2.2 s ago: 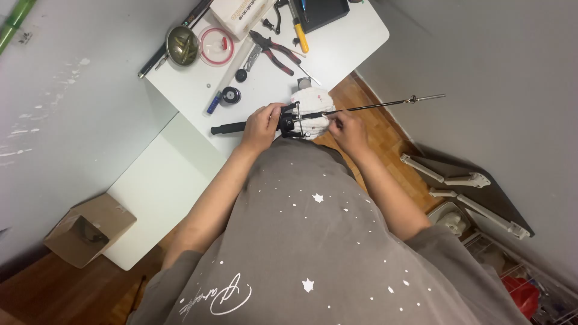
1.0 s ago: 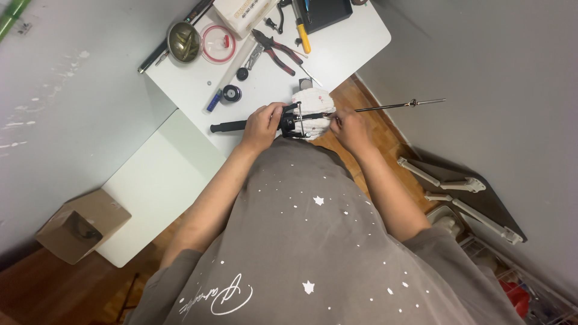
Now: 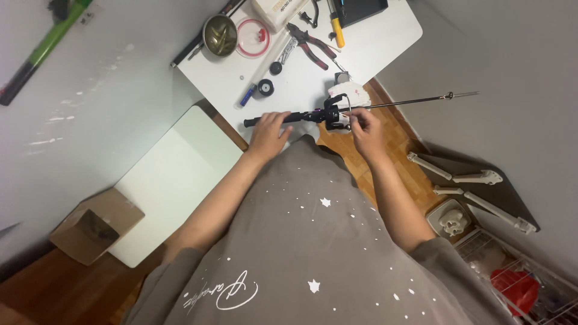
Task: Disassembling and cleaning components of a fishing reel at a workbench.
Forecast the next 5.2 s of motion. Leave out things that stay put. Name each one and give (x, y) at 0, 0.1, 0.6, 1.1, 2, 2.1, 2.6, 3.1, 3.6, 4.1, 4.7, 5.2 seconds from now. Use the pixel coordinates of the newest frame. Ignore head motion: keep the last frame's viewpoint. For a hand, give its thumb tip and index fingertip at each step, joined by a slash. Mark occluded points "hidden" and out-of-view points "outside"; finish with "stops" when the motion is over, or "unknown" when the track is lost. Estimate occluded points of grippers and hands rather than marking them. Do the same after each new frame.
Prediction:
black fishing rod with reel: (332, 113) (331, 113) (325, 111) (314, 117) (308, 121) stops
cotton swab: (346, 114) (345, 113) (340, 114) (328, 122) (320, 115) (319, 115) (315, 114) (320, 121) (315, 131) (313, 129) (316, 125) (316, 119)
left hand: (291, 128)/(288, 113) (281, 128)/(278, 110) (273, 130)/(276, 111) (277, 132)/(284, 116) (306, 141)/(302, 106) stops
right hand: (351, 117)/(346, 117) (351, 117)/(347, 114) (345, 122)/(341, 116) (336, 125)/(332, 122) (327, 118)/(322, 114) (327, 117)/(322, 113) (323, 115)/(319, 113) (325, 127)/(325, 127) (321, 129)/(317, 131) (321, 126)/(317, 129) (324, 125)/(318, 126) (322, 123)/(319, 122)

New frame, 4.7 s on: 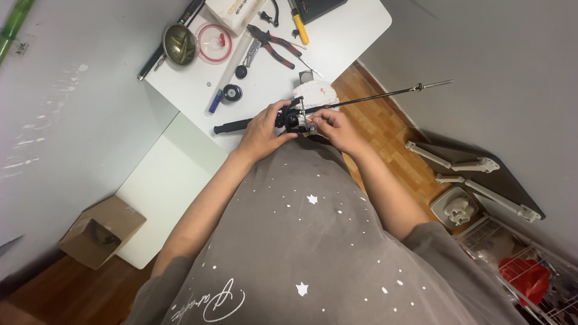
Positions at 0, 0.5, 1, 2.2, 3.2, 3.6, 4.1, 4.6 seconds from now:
cotton swab: (306, 121) (305, 115) (305, 117) (315, 114) (298, 116) (295, 112) (295, 112) (293, 117)
left hand: (295, 137)/(287, 102) (296, 137)/(287, 101) (297, 137)/(286, 102) (295, 129)/(284, 97) (282, 113)/(278, 95) stops
right hand: (314, 120)/(309, 121) (312, 119)/(309, 118) (310, 121)/(310, 124) (324, 117)/(322, 116) (307, 120)/(306, 117) (303, 115)/(303, 111) (298, 112)/(300, 111) (301, 119)/(300, 116)

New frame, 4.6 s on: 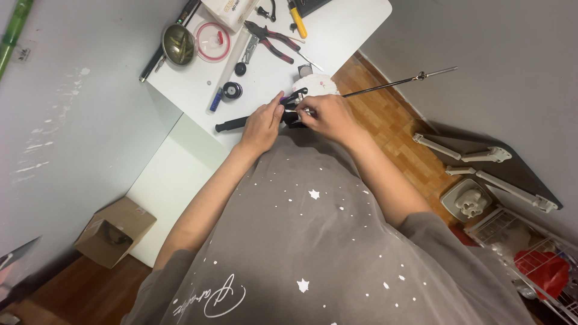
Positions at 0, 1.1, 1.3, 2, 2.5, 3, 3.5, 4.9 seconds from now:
cotton swab: (294, 111) (299, 120) (299, 120) (297, 121) (295, 122) (303, 120) (306, 120) (315, 120)
right hand: (302, 113)/(300, 110) (308, 122)/(307, 119) (308, 122)/(306, 118) (305, 122)/(304, 120) (302, 121)/(300, 120) (310, 121)/(310, 119) (315, 119)/(314, 118) (325, 119)/(324, 120)

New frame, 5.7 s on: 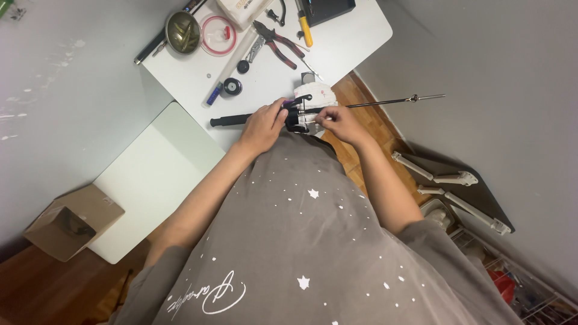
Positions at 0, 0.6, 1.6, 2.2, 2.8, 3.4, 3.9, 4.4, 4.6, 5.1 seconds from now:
cotton swab: (312, 122) (310, 110) (325, 101) (324, 98) (329, 97) (312, 99) (313, 99) (319, 98) (321, 95) (320, 111)
left hand: (285, 112)/(285, 99) (289, 115)/(285, 91) (286, 111)/(285, 103) (286, 112)/(285, 103) (293, 121)/(285, 95) (292, 126)/(285, 112) (295, 129)/(287, 111) (294, 127)/(285, 112) (294, 127)/(285, 113) (286, 120)/(286, 107)
right hand: (319, 120)/(317, 122) (315, 110)/(316, 110) (327, 99)/(326, 101) (328, 99)/(326, 99) (330, 96)/(329, 99) (313, 96)/(315, 98) (318, 96)/(318, 99) (325, 95)/(324, 98) (328, 94)/(327, 96) (322, 111)/(323, 112)

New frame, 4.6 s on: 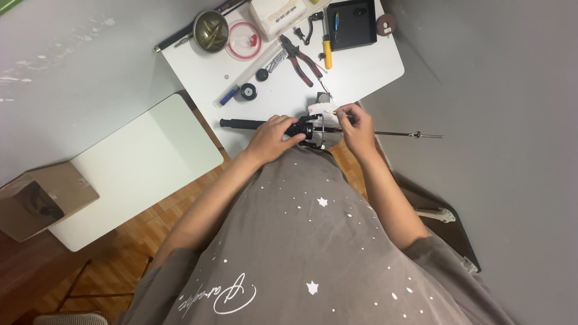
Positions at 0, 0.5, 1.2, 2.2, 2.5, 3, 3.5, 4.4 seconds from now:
cotton swab: (332, 112) (327, 126) (319, 129) (326, 128) (323, 128) (319, 131) (318, 136) (316, 131)
right hand: (339, 112)/(337, 114) (330, 127)/(329, 128) (324, 131)/(323, 129) (335, 129)/(335, 133) (327, 132)/(332, 132) (324, 135)/(324, 133) (323, 140)/(323, 137) (322, 135)/(322, 132)

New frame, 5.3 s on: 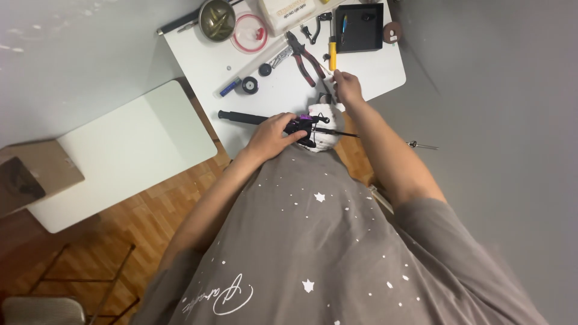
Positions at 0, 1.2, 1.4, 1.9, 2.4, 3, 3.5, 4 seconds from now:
black fishing rod with reel: (305, 127) (308, 129) (308, 127) (309, 128) (309, 127) (309, 127) (311, 128) (317, 131)
cotton swab: (331, 78) (338, 31) (324, 37) (326, 49) (336, 56) (321, 61) (321, 52) (325, 58)
left hand: (304, 134)/(295, 118) (308, 134)/(299, 123) (308, 132)/(298, 121) (309, 132)/(298, 125) (309, 133)/(299, 124) (308, 133)/(299, 124) (310, 132)/(300, 124) (315, 135)/(308, 126)
right hand: (336, 72)/(331, 82) (336, 31)/(338, 29) (319, 43)/(323, 36) (321, 53)/(323, 46) (338, 59)/(339, 51) (326, 67)/(326, 64) (325, 59)/(325, 55) (362, 72)/(362, 68)

